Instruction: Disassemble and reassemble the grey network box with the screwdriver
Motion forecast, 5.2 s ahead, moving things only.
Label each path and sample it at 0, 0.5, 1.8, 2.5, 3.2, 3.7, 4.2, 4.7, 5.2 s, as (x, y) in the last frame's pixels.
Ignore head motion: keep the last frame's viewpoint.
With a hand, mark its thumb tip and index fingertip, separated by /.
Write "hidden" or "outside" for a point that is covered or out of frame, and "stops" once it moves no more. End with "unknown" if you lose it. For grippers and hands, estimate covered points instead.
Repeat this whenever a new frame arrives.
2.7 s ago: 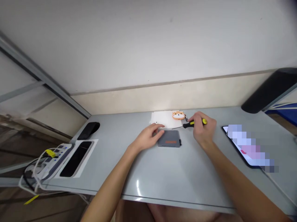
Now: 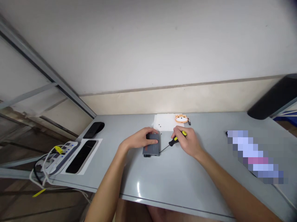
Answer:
black and yellow screwdriver: (174, 141) (180, 129) (186, 124) (186, 124) (188, 137) (191, 138) (190, 138) (191, 137) (172, 146)
grey network box cover with orange label: (151, 145) (155, 149) (162, 149) (162, 149) (172, 148) (172, 143) (173, 144) (171, 144) (167, 145)
left hand: (158, 142)/(159, 137) (159, 141)/(156, 136) (158, 125)/(160, 126) (159, 127)/(161, 127) (170, 158)/(181, 147) (170, 153)/(179, 143) (171, 153)/(179, 143) (165, 157)/(174, 138) (165, 157)/(172, 147)
right hand: (173, 128)/(174, 140) (183, 119)/(179, 128) (190, 113)/(185, 122) (191, 114)/(185, 123) (186, 126)/(191, 137) (187, 126)/(194, 137) (188, 125)/(194, 136) (194, 128)/(194, 142) (170, 138)/(173, 149)

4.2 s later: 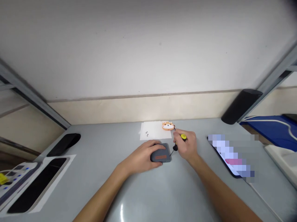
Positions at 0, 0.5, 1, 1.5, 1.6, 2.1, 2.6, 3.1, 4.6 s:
black and yellow screwdriver: (177, 146) (178, 145) (160, 156) (170, 146) (173, 146) (175, 143) (180, 142) (176, 141) (163, 142)
grey network box cover with orange label: (161, 154) (159, 154) (155, 156) (170, 154) (172, 154) (177, 152) (181, 152) (183, 151) (183, 151)
left hand: (160, 164)/(167, 152) (153, 169)/(161, 146) (153, 169)/(160, 157) (148, 167)/(161, 147) (148, 167)/(160, 146) (149, 167)/(160, 144) (163, 163)/(166, 148) (139, 138)/(146, 138) (146, 146)/(146, 152)
right hand: (175, 133)/(181, 144) (180, 135)/(181, 149) (158, 147)/(161, 159) (170, 136)/(175, 148) (173, 134)/(175, 146) (177, 133)/(178, 143) (179, 130)/(183, 141) (177, 129)/(178, 139) (164, 133)/(164, 143)

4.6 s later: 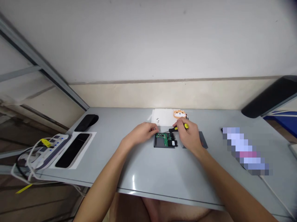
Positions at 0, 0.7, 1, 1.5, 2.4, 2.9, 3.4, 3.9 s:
black and yellow screwdriver: (174, 129) (173, 130) (174, 130) (174, 130) (160, 123) (164, 119) stops
left hand: (157, 131)/(156, 136) (156, 131)/(157, 136) (156, 131)/(157, 136) (157, 131)/(157, 136) (161, 125)/(163, 126) unknown
right hand: (177, 120)/(175, 129) (176, 122)/(176, 131) (177, 121)/(175, 130) (176, 122)/(176, 131) (155, 125)/(151, 124) (159, 119)/(157, 117) (172, 108)/(167, 113) (173, 106)/(165, 114)

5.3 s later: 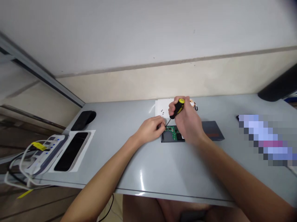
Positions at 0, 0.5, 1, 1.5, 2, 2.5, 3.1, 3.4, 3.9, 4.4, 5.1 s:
black and yellow screwdriver: (175, 112) (174, 110) (178, 114) (178, 112) (181, 112) stops
right hand: (188, 91)/(176, 105) (179, 98)/(173, 98) (179, 99)/(180, 108) (195, 89)/(181, 104) (191, 91)/(183, 109) (191, 92)/(183, 110) (193, 90)/(186, 107) (191, 91)/(186, 107) (192, 90)/(186, 106) (190, 91)/(187, 107) (186, 93)/(186, 108)

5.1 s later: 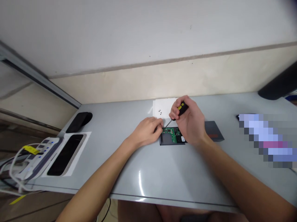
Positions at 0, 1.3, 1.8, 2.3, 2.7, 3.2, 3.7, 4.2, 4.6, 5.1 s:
black and yellow screwdriver: (177, 114) (221, 95) (233, 92) (202, 117) (196, 120) (203, 115) (206, 112) (204, 115) (207, 113) (223, 96)
grey network box cover with orange label: (211, 131) (211, 131) (211, 131) (207, 132) (204, 130) (200, 128) (198, 126) (197, 127) (199, 127) (204, 126)
grey network box base tray: (172, 136) (172, 136) (172, 136) (170, 129) (173, 129) (170, 129) (165, 128) stops
green circuit board: (174, 135) (174, 135) (174, 135) (173, 129) (178, 131) (181, 149) stops
left hand: (159, 126)/(160, 131) (174, 113)/(173, 115) (182, 113)/(181, 113) (176, 138)/(179, 124) (183, 141)/(185, 126) (176, 141)/(177, 134) (153, 125)/(156, 129) (155, 125)/(157, 131) (155, 122)/(159, 125) (143, 114)/(146, 108)
right hand: (182, 92)/(182, 108) (242, 70)/(227, 89) (231, 70)/(224, 89) (201, 135)/(189, 116) (198, 133)/(185, 123) (197, 129)/(188, 114) (197, 124)/(189, 113) (195, 124)/(189, 115) (196, 120)/(191, 112) (211, 94)/(206, 98)

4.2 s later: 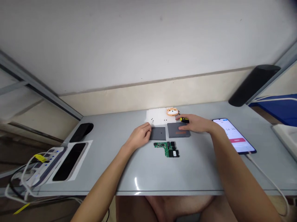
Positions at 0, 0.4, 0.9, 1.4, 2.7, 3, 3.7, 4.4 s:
black and yellow screwdriver: (185, 120) (187, 119) (194, 106) (180, 116) (178, 147) (174, 140) (170, 131) (173, 131)
green circuit board: (168, 149) (168, 149) (168, 149) (168, 149) (167, 149) (163, 145) (159, 131) (161, 131)
left hand: (147, 131)/(149, 135) (147, 129)/(151, 131) (138, 122)/(140, 117) (144, 125)/(150, 124) (147, 125)/(147, 130) (146, 126)/(147, 130) (145, 127)/(148, 130) (147, 129)/(149, 132)
right hand: (178, 128)/(175, 121) (179, 125)/(176, 119) (186, 105)/(184, 108) (172, 118)/(172, 122) (179, 156)/(172, 153) (172, 147)/(163, 144) (168, 135)/(161, 130) (168, 134)/(163, 132)

